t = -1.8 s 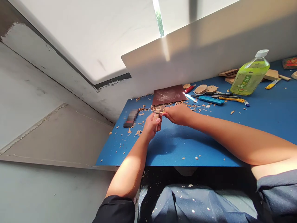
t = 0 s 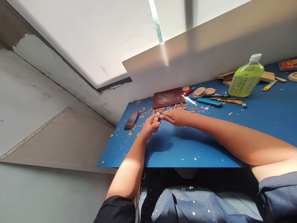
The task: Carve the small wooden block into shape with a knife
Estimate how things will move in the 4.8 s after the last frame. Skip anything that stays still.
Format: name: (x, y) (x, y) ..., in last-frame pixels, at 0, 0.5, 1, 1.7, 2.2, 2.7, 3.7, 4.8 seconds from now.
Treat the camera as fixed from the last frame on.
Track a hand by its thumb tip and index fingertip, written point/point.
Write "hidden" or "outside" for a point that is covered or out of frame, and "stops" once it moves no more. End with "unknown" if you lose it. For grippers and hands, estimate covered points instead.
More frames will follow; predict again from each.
small oval wooden block: (156, 120) (156, 122) (137, 118) (156, 120) (157, 120) (153, 117) (158, 123) (157, 120)
slim black and yellow carving knife: (163, 116) (164, 113) (177, 105) (162, 117) (163, 116) (163, 113) (165, 114) (163, 117)
left hand: (160, 123)/(161, 120) (157, 119)/(162, 120) (138, 114)/(147, 115) (163, 125)/(160, 118) (163, 124)/(160, 118) (158, 122)/(158, 117) (156, 120)/(162, 121) (159, 124)/(161, 122)
right hand: (161, 118)/(164, 121) (165, 115)/(168, 115) (174, 106)/(179, 108) (160, 119)/(167, 124) (163, 116)/(170, 121) (162, 114)/(171, 121) (164, 116)/(171, 121) (161, 118)/(167, 125)

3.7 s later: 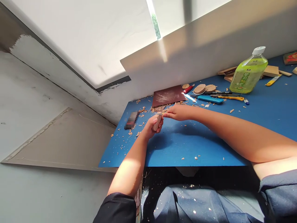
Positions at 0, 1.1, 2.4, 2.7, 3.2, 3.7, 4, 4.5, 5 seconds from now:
slim black and yellow carving knife: (165, 113) (162, 116) (167, 119) (164, 114) (165, 117) (167, 119) (165, 116) (167, 119) (166, 116)
left hand: (155, 119)/(162, 119) (158, 123)/(161, 120) (166, 125)/(159, 118) (163, 122)/(155, 116) (165, 123)/(157, 117) stops
right hand: (163, 115)/(171, 119) (160, 117)/(167, 123) (163, 119)/(177, 121) (161, 112)/(173, 117) (163, 117)/(175, 120) stops

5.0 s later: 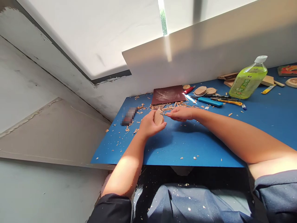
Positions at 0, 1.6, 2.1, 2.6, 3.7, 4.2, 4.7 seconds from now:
small oval wooden block: (158, 118) hidden (157, 114) stops
slim black and yellow carving knife: (167, 115) (162, 110) (163, 115) (164, 114) (162, 111) stops
right hand: (165, 115)/(177, 118) (163, 113)/(162, 113) (163, 115)/(167, 117) (164, 115)/(167, 115) stops

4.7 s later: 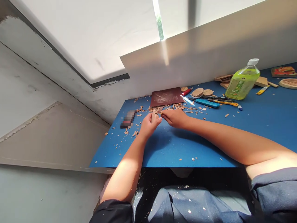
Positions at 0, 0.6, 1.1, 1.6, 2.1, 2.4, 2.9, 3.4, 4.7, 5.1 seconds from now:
right hand: (161, 116)/(163, 117) (162, 115)/(166, 115) (165, 110)/(169, 111) (163, 116)/(166, 116) (167, 111)/(169, 112) (164, 115)/(166, 115) (169, 112)/(168, 113) (168, 111)/(169, 112) (166, 114)/(168, 114) (167, 115)/(168, 115)

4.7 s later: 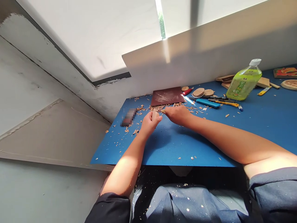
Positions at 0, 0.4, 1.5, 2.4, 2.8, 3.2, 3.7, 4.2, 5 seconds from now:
slim black and yellow carving knife: (163, 111) (163, 113) (163, 110) (163, 114) (167, 118) (164, 114) stops
left hand: (162, 117)/(158, 117) (163, 119)/(159, 117) (161, 116)/(157, 117) (164, 121)/(159, 115) (166, 126)/(161, 119) (164, 121)/(159, 116) (164, 118)/(158, 116) (162, 117)/(157, 114) (163, 120)/(158, 114)
right hand: (167, 113)/(168, 113) (167, 114)/(168, 114) (170, 110)/(170, 111) (161, 115)/(168, 121) (164, 118)/(174, 122) (162, 115)/(171, 119) stops

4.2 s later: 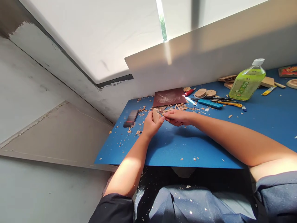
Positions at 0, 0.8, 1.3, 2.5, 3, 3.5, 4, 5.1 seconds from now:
small oval wooden block: (156, 115) (156, 117) (155, 116) hidden (125, 79) (133, 79) (133, 77) (134, 73)
slim black and yellow carving knife: (163, 115) (164, 115) (161, 115) (160, 134) (163, 120) (164, 126) (165, 112) (168, 112)
right hand: (161, 114)/(169, 120) (162, 115)/(171, 120) (159, 113)/(166, 120) (153, 139)/(146, 136) (156, 123)/(150, 112) (156, 122)/(153, 117) (159, 115)/(154, 106) (160, 117)/(155, 110)

